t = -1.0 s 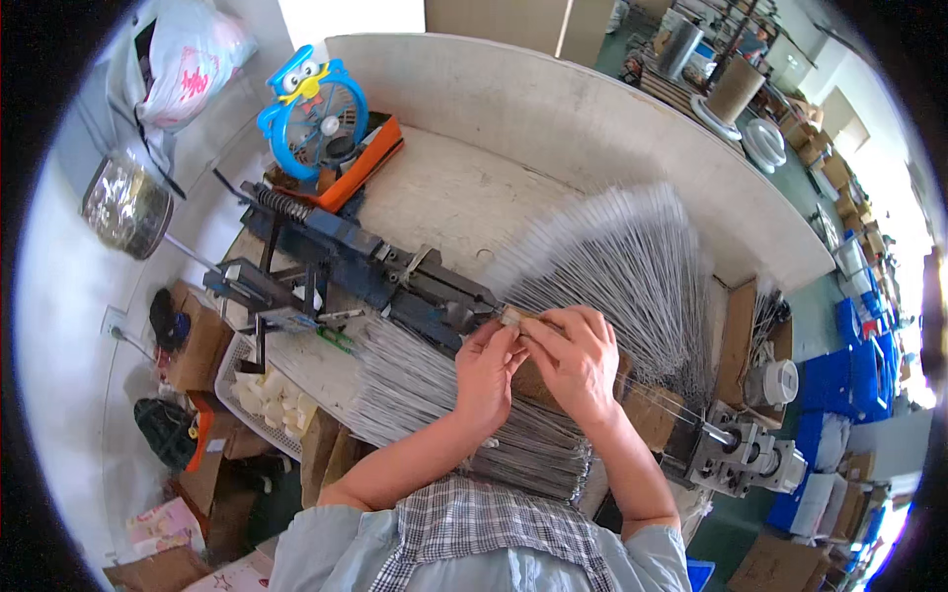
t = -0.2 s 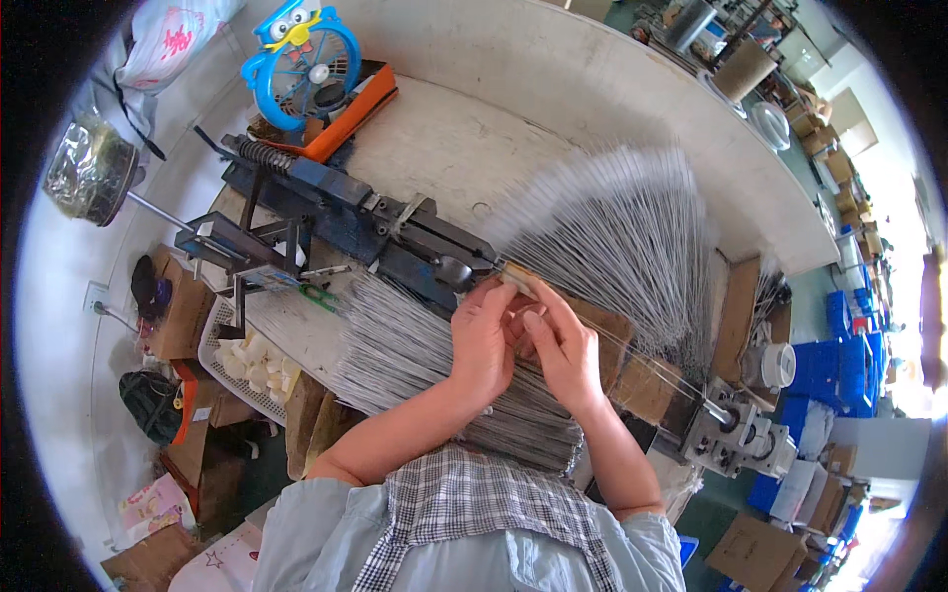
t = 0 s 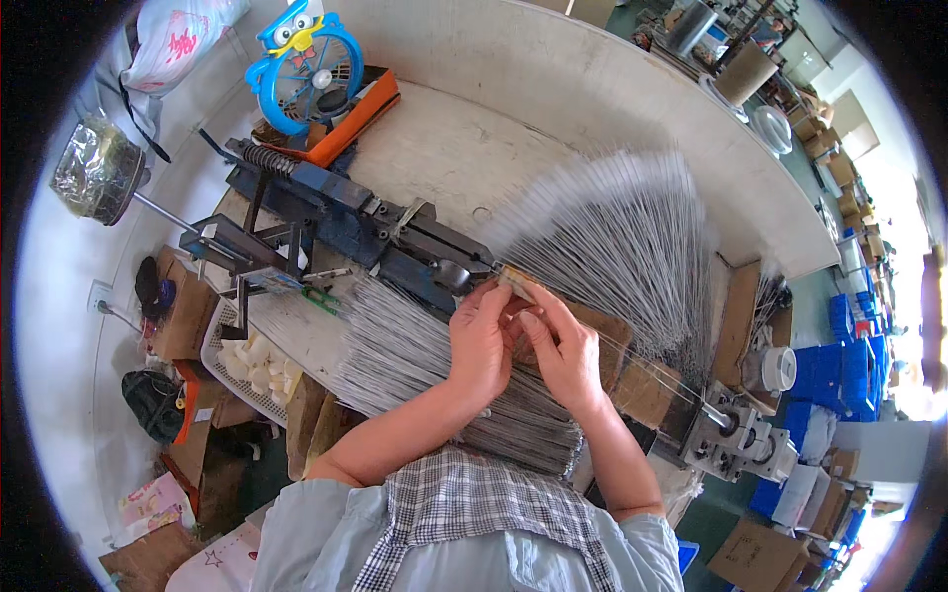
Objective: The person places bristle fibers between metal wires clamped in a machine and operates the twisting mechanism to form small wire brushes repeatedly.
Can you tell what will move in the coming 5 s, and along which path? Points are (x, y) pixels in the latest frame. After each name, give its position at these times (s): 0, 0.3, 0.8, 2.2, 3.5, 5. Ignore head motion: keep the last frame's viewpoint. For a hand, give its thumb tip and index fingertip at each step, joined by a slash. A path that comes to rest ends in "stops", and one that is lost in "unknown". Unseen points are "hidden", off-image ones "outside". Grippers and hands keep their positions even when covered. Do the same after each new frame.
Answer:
left hand: (502, 285)/(519, 281) (491, 284)/(514, 282) (496, 288)/(519, 291) (512, 312)/(510, 280) (622, 253)/(621, 266) (446, 317)/(452, 330)
right hand: (525, 320)/(533, 283) (521, 318)/(528, 284) (519, 333)/(520, 300) (578, 428)/(584, 419) (561, 379)/(552, 369) (534, 514)/(546, 507)

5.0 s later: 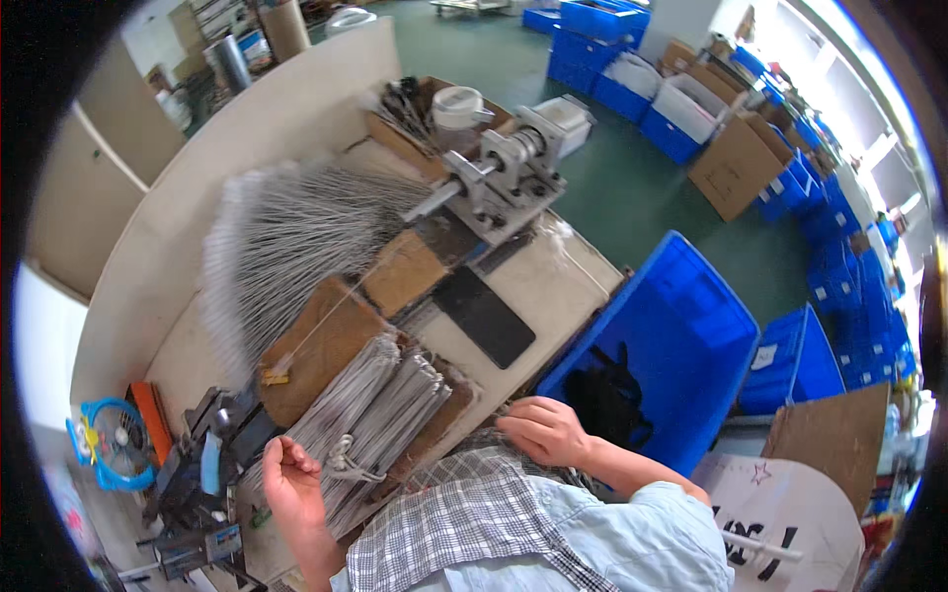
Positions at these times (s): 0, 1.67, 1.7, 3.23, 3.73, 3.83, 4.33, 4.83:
large blue plastic bin: (652, 363) hidden hidden (669, 324) (662, 327) (661, 328) (654, 332) (677, 329)
left hand: (272, 442)/(284, 442) (317, 515)/(325, 510) (321, 525)/(328, 520) outside outside outside outside outside
right hand: (511, 433)/(502, 421) (488, 343)/(485, 343) (443, 366)/(439, 366) (615, 371)/(620, 345) (562, 338)/(548, 326) (557, 335)/(543, 325) (599, 364)/(600, 345) (613, 359)/(618, 345)

